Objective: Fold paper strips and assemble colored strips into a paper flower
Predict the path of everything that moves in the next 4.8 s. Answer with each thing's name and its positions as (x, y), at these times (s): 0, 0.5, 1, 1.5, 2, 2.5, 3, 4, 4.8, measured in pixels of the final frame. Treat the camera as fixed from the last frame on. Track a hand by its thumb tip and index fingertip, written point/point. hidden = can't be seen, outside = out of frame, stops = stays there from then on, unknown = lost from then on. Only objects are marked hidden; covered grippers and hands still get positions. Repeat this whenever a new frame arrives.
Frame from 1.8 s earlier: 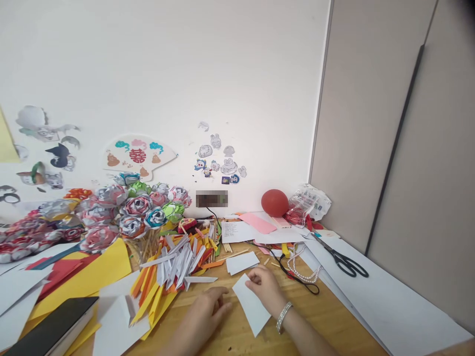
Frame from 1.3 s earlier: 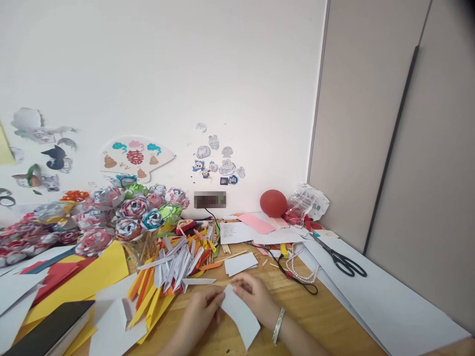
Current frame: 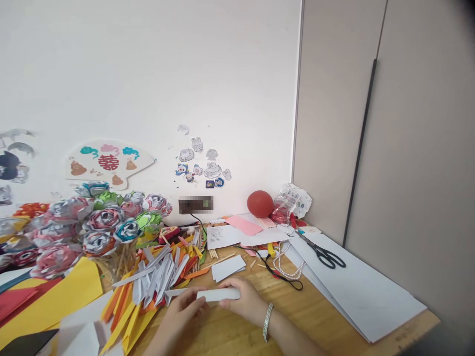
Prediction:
small white paper piece: (218, 295) (217, 297) (219, 298) (219, 298) (219, 303) (219, 309) (218, 316) (216, 298) (207, 292)
left hand: (209, 295)/(209, 293) (208, 292)/(207, 294) (211, 297)/(208, 302) (211, 295)/(206, 311) (214, 300)/(208, 309) (218, 305)/(212, 319) (216, 304)/(214, 323) (203, 291)/(198, 308) (212, 295)/(214, 308)
right hand: (221, 307)/(219, 289) (223, 298)/(220, 293) (223, 301)/(222, 295) (225, 301)/(223, 293) (222, 305)/(221, 300) (218, 310)/(219, 310) (218, 309)/(222, 317) (229, 288)/(224, 289) (213, 316)/(206, 313)

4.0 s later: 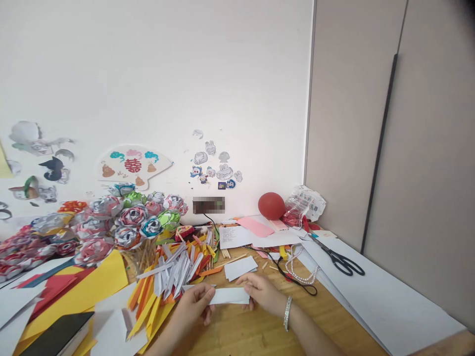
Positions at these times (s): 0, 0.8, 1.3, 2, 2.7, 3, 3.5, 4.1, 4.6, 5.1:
small white paper piece: (229, 296) (221, 289) (220, 286) (222, 292) (224, 288) (229, 294) (233, 298) (233, 305) (234, 307) (238, 315)
left hand: (218, 287)/(213, 303) (226, 292)/(227, 304) (223, 291)/(223, 300) (225, 292)/(227, 307) (229, 302)/(228, 302) (228, 296)/(227, 314) (229, 296)/(225, 314) (225, 292)/(220, 316) (229, 298)/(221, 322) (230, 302)/(223, 325)
right hand: (242, 286)/(237, 287) (227, 312)/(220, 309) (228, 310)/(220, 300) (229, 315)/(221, 308) (232, 302)/(226, 299) (236, 302)/(236, 298) (235, 302)/(233, 290) (231, 307)/(232, 307) (229, 315)/(228, 310) (230, 317)/(233, 322)

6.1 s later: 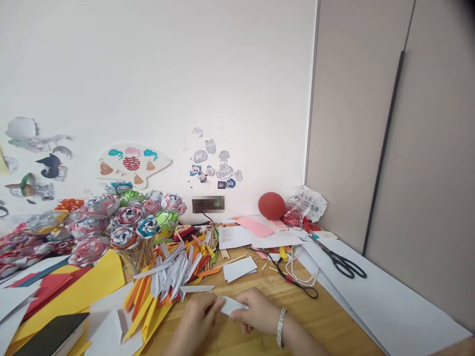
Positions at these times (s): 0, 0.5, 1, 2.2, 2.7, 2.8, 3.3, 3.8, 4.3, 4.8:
small white paper piece: (232, 307) (229, 298) (228, 297) (228, 290) (226, 316) (227, 318) (229, 324) (228, 318) (228, 311) (228, 312)
left hand: (224, 298)/(215, 321) (218, 291)/(209, 314) (217, 287)/(210, 309) (223, 300)/(219, 291) (233, 305)/(227, 327) (234, 307)/(226, 331) (232, 310)/(224, 330) (232, 302)/(227, 327) (229, 302)/(221, 325) (230, 303)/(223, 325)
right hand: (232, 317)/(236, 323) (235, 309)/(237, 311) (236, 303)/(239, 307) (240, 284)/(239, 278) (229, 306)/(226, 299) (228, 305)/(228, 303) (230, 309)/(229, 314) (232, 300)/(235, 305) (236, 295)/(236, 301) (232, 301)/(235, 308)

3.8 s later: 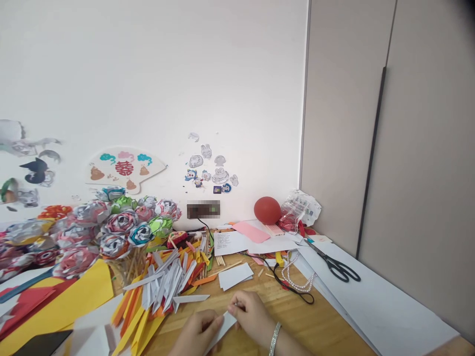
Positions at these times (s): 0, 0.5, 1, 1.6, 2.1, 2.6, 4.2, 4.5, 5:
small white paper piece: (223, 329) (223, 322) (224, 322) (225, 325) (229, 316) (232, 279) (225, 273) (233, 277) (233, 272)
right hand: (228, 310)/(230, 315) (232, 304)/(231, 310) (228, 311)/(231, 319) (225, 316)/(228, 326) (234, 300)/(241, 314) (241, 277)/(245, 292) (237, 297)/(241, 287) (243, 295)/(241, 291) (238, 290)/(233, 292)

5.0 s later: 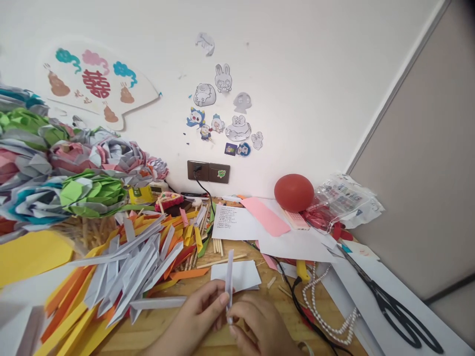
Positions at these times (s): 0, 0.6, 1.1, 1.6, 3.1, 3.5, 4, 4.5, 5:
small white paper piece: (230, 285) (234, 290) (235, 287) (236, 283) (237, 308) (241, 326) (241, 332) (244, 343) (233, 343)
left hand: (232, 294)/(231, 307) (229, 289)/(226, 313) (232, 293)/(232, 312) (241, 315)/(242, 300) (226, 294)/(221, 304) (235, 304)/(224, 316) (229, 295)/(227, 314) (237, 311)/(224, 330) (233, 308)/(227, 325)
right hand: (234, 331)/(225, 324) (236, 318)/(234, 327) (237, 309)/(235, 308) (239, 308)/(236, 302) (250, 302)/(244, 304) (243, 303)/(233, 292) (245, 305)/(231, 303) (236, 310)/(237, 312) (236, 308)/(241, 319)

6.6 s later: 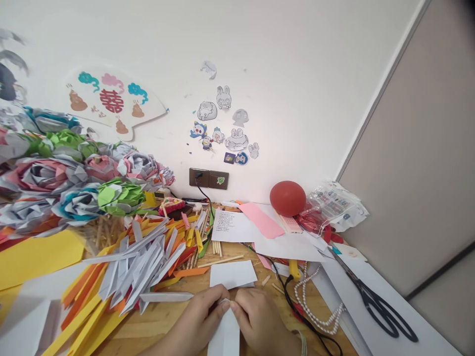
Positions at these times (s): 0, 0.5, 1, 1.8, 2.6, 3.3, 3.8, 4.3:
small white paper piece: (225, 334) (215, 313) (227, 281) (229, 283) (234, 284) stops
left hand: (232, 300)/(226, 317) (219, 276)/(217, 285) (233, 292)/(229, 305) (230, 287)/(223, 301) (240, 310)/(232, 310) (239, 306)/(231, 306) stops
right hand: (235, 302)/(239, 318) (235, 318)/(224, 315) (241, 302)/(227, 302) (228, 314)/(225, 311) (236, 300)/(234, 297) (238, 305)/(231, 290) (238, 307)/(230, 291) (236, 302)/(231, 288)

